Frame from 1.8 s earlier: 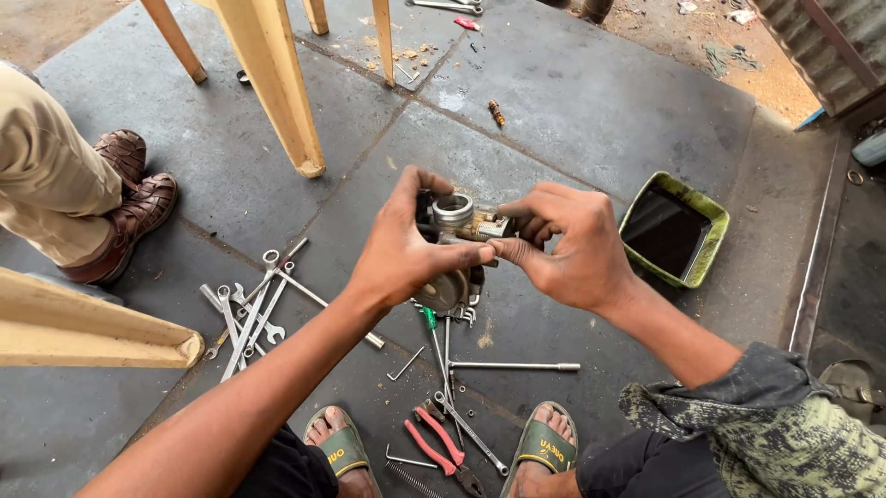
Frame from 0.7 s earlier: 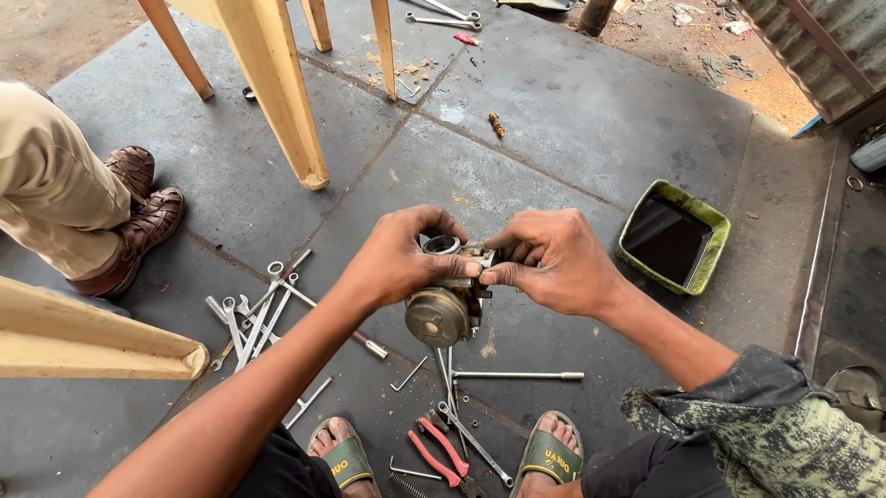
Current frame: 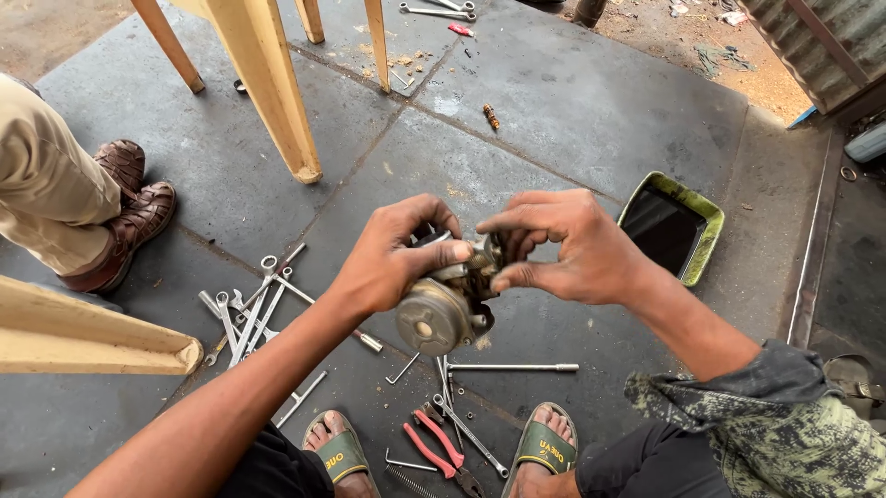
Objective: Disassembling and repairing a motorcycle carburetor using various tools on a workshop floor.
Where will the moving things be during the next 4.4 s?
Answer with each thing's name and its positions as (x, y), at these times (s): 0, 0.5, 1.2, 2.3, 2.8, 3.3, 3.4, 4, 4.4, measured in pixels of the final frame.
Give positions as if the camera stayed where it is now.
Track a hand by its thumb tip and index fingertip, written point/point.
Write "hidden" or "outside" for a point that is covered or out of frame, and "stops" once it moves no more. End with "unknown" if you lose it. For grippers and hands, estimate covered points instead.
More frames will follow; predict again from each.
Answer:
metal motorcycle carburetor: (447, 293) (441, 305) (438, 292) (417, 307) (409, 306) (409, 308) (412, 309) (412, 315) (428, 314)
left hand: (470, 253)/(449, 241) (463, 268)/(456, 249) (464, 255)/(441, 238) (445, 295)/(417, 256) (436, 290)/(407, 256) (437, 293)/(407, 257) (437, 293)/(408, 259) (439, 301)/(410, 264) (457, 300)/(429, 262)
right hand: (495, 286)/(481, 231) (499, 307)/(474, 247) (508, 260)/(494, 182) (480, 400)/(462, 389) (473, 393)/(472, 388) (465, 383)/(466, 372) (469, 382)/(466, 376) (508, 294)/(511, 294) (497, 205)/(499, 192)

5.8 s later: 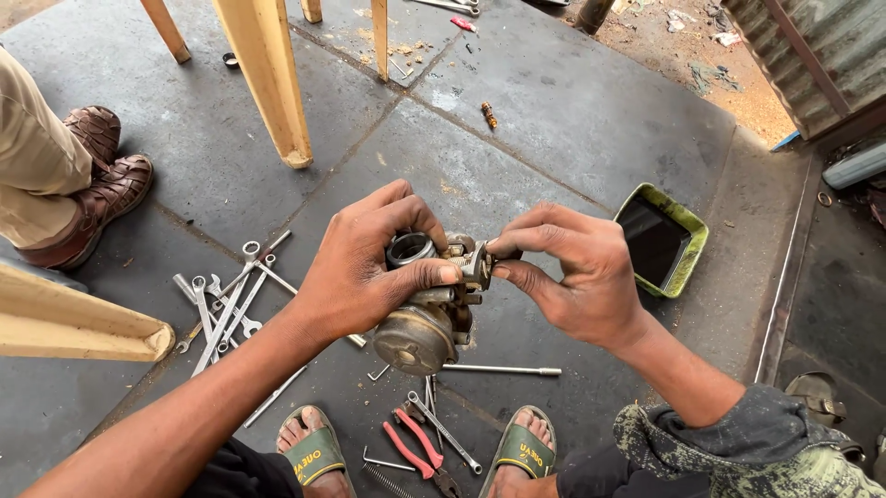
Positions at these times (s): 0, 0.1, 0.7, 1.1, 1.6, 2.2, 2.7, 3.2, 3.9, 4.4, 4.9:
small metal nut: hidden hidden (513, 257) (494, 264) (493, 265) (489, 250) (491, 250) (491, 251) (493, 248) (487, 250) hidden
left hand: (462, 283)/(432, 244) (462, 282)/(431, 243) (462, 281)/(432, 244) (462, 278)/(432, 242) (467, 277)/(434, 241) (467, 262)/(433, 233) stops
right hand: (493, 271)/(492, 246) (494, 269)/(494, 244) (534, 266)/(522, 252) (497, 276)/(495, 255) (497, 273)/(492, 258) (492, 258)/(493, 243) (494, 261)/(492, 246) (497, 260)/(494, 252) (492, 256)/(495, 237) (497, 249)/(499, 245) (487, 246)/(503, 270)

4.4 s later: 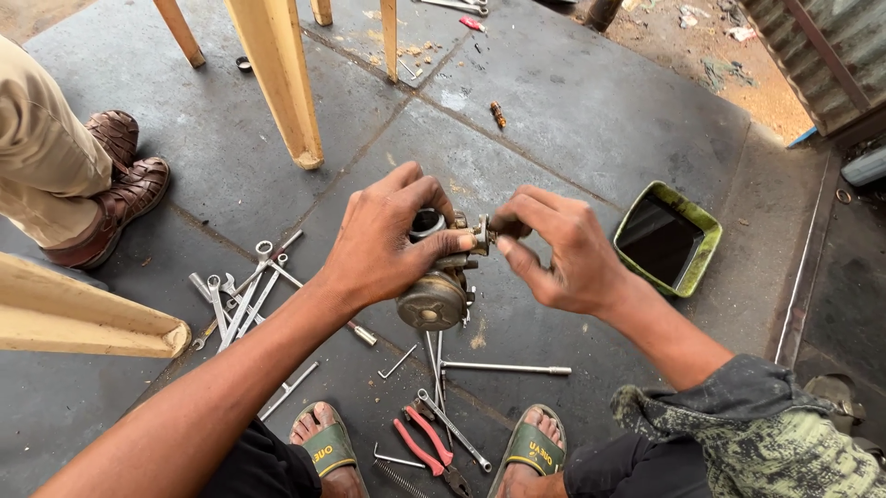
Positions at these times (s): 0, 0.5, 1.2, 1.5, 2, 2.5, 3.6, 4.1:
metal motorcycle carburetor: (439, 270) (439, 273) (443, 276) (439, 279) (440, 281) (437, 288) (441, 288) (448, 296)
left hand: (473, 246)/(442, 218) (474, 248)/(442, 224) (476, 247)/(442, 225) (472, 249)/(443, 229) (474, 247)/(445, 227) (468, 249)/(444, 237) (460, 248)/(463, 236) (466, 261)/(455, 250)
right hand: (503, 234)/(505, 231) (493, 233)/(509, 257) (498, 234)/(513, 268) (499, 255)/(502, 242) (511, 229)/(514, 256) (498, 268)/(500, 249) (473, 279)/(473, 229) (478, 284)/(472, 233)

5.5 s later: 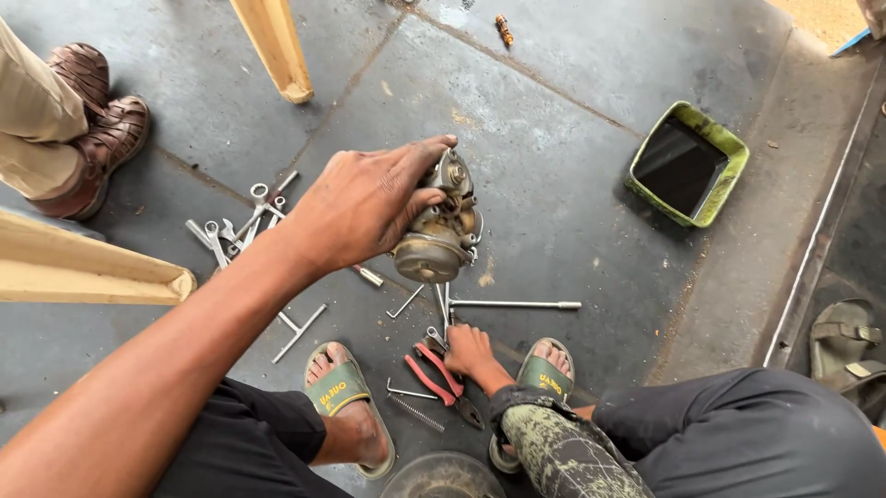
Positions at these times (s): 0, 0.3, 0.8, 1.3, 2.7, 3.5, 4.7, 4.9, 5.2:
metal motorcycle carburetor: (438, 221) (436, 220) (444, 238) (461, 263) (438, 215) (475, 284) (465, 268) stops
long silver ring spanner: (454, 357) (483, 351) (564, 165) (568, 202) (517, 267) (527, 144) (521, 223) (577, 205) (560, 218)
left hand: (441, 195)/(446, 139) (436, 192)/(445, 133) (451, 211)/(459, 156) (477, 256)/(485, 202) (444, 181)/(420, 162) (499, 268)/(492, 236) (484, 232)/(481, 209) (483, 228)/(482, 205) (480, 217)/(479, 210)
right hand: (450, 351)/(452, 340) (464, 325)/(459, 319) (541, 156)/(537, 157) (530, 234)/(523, 222) (563, 322)/(504, 291) (519, 146)/(513, 129) (503, 236)/(516, 215) (546, 192)/(545, 194) (496, 265)/(480, 190)

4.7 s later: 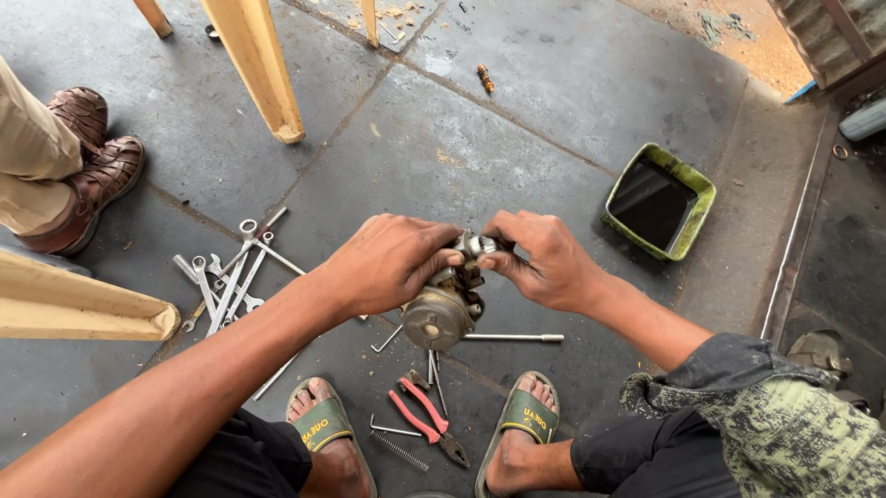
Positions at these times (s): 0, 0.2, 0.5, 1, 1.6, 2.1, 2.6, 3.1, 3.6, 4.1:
metal motorcycle carburetor: (443, 293) (444, 292) (442, 290) (435, 260) (427, 238) (423, 242) (431, 242) stops
long silver ring spanner: (494, 250) (545, 234) (528, 246) (518, 240) (549, 223) (535, 245) (558, 246) (573, 217) (536, 252) (555, 249)
left hand: (459, 259)/(458, 238) (458, 256)/(459, 234) (457, 245)/(457, 239) (408, 188)/(451, 228) (391, 171)/(442, 187) (400, 182)/(433, 187) (412, 209)/(433, 190) (415, 201)/(437, 196) (422, 226)/(433, 185) (418, 226)/(434, 184)
right hand: (478, 263)/(491, 243) (517, 223)/(518, 224) (471, 290)/(455, 221) (465, 259)/(475, 220) (482, 256)/(481, 203) (472, 270)/(474, 212) (498, 249)/(495, 188) (484, 268)/(486, 218) (479, 271)/(483, 215) (496, 273)/(497, 225)

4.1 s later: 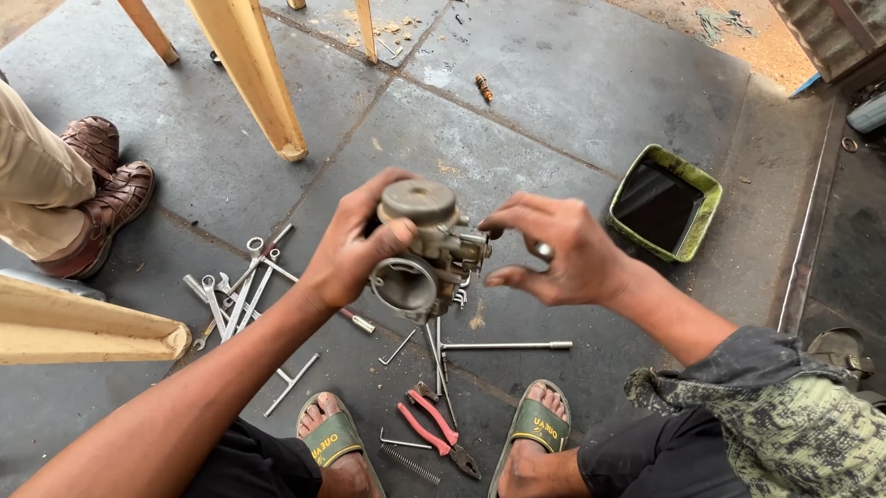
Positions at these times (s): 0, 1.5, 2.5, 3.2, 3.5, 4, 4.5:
metal motorcycle carburetor: (425, 249) (373, 194) (399, 230) (395, 204) (399, 191) (401, 197) (393, 186)
long silver ring spanner: (547, 252) (503, 268) (498, 253) (485, 211) (490, 194) (489, 189) (474, 178)
left hand: (407, 235)/(425, 193) (340, 161)/(361, 134) (381, 176)/(406, 168) (363, 137)/(392, 141) (380, 140)/(387, 122) (411, 156)/(404, 131) (410, 145)/(395, 130)
right hand: (489, 277)/(489, 230) (480, 224)/(481, 264) (477, 243)/(478, 259) (481, 204)/(476, 226) (487, 184)/(479, 210) (479, 189)/(484, 197) (461, 174)/(468, 197)

